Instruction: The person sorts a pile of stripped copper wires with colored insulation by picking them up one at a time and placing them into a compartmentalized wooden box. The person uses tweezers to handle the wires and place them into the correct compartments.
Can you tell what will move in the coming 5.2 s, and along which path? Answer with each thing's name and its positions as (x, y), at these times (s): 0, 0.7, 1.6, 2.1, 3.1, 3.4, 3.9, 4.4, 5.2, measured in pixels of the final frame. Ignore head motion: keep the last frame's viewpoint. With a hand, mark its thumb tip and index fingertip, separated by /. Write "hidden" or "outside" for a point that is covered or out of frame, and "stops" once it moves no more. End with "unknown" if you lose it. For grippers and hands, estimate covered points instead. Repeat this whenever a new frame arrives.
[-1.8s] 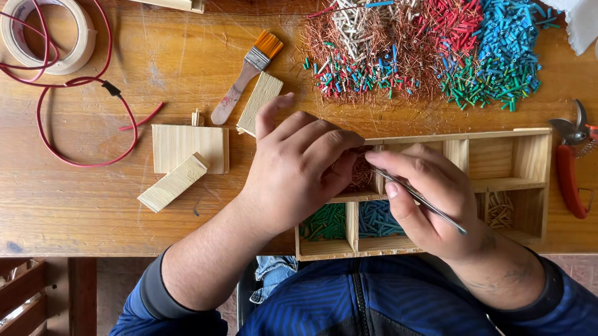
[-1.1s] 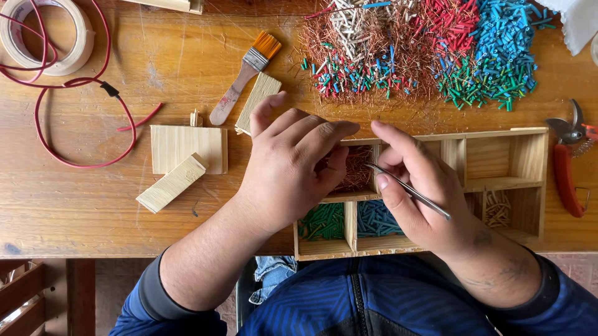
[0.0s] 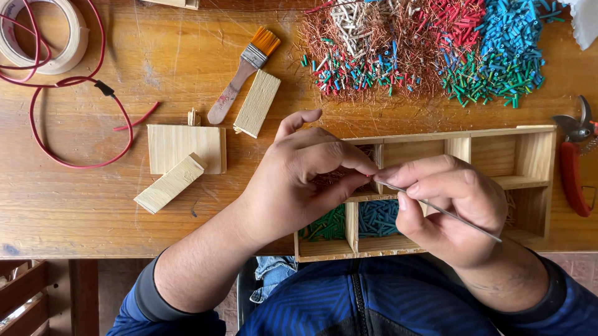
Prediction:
metal tweezers: (439, 210) (426, 207) (432, 170) (433, 170) (518, 250) (521, 246) (549, 252) (537, 248) (538, 222)
short red insulated wire piece: (373, 177) (371, 177) (376, 170) (372, 180) (469, 230) (473, 231) hidden hidden hidden
left hand: (370, 178)/(373, 175) (371, 181)/(370, 174) (378, 187)/(371, 156) (379, 197)/(370, 170) (463, 235)/(464, 222) (468, 227)/(461, 223) (456, 209)/(457, 208) (504, 272)/(507, 249) (499, 224)/(483, 221)
right hand: (400, 199)/(416, 192) (393, 197)/(405, 195) (405, 171)/(413, 171) (401, 175)/(403, 172) (480, 232)/(486, 229) (485, 236)/(490, 231) (514, 249)/(531, 247) (509, 248)/(522, 248) (502, 228)/(511, 222)

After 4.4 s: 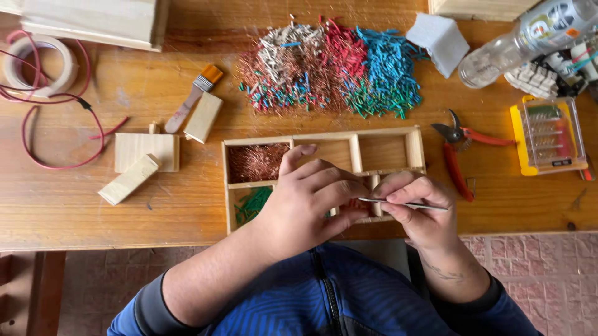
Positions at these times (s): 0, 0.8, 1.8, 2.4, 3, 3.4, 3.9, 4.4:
metal tweezers: (404, 203) (387, 176) (368, 173) (381, 134) (341, 99) hidden hidden hidden
left hand: (368, 213)/(367, 195) (341, 165)/(338, 168) (315, 150)/(311, 157) (238, 81)/(237, 84) (237, 86)/(233, 88) (243, 92)/(242, 92) (246, 93)/(243, 94) (248, 95)/(245, 97)
right hand: (386, 206)/(395, 205) (366, 183)/(372, 179) (349, 177)/(354, 174) (360, 140)/(361, 134) (341, 106)/(326, 87) (333, 94)/(320, 95) stops

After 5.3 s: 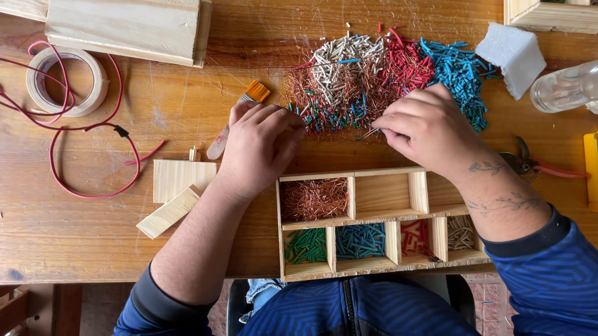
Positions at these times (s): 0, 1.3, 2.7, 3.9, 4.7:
metal tweezers: (377, 131) (366, 204) (362, 183) (362, 191) (365, 178)
short green insulated wire piece: hidden (351, 227) (335, 186) (339, 191) hidden
left hand: (304, 132)/(300, 126) (333, 239)/(341, 210) (329, 178)/(334, 178) (329, 184)/(336, 189) (343, 181)/(340, 178)
right hand: (386, 123)/(381, 128) (377, 199)/(365, 198) (378, 182)/(366, 177) (380, 193)/(367, 186) (376, 176)/(372, 175)

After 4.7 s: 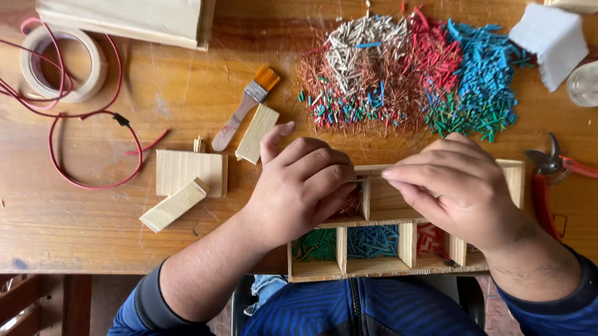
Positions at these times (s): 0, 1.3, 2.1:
metal tweezers: (380, 176) (416, 195) (433, 209)
short green insulated wire piece: hidden (361, 192) (364, 205)
left hand: (356, 179)/(352, 176) (364, 194)/(356, 190) (366, 208)/(369, 200)
right hand: (392, 175)/(388, 173) (400, 207)/(402, 197) (412, 211)/(423, 205)

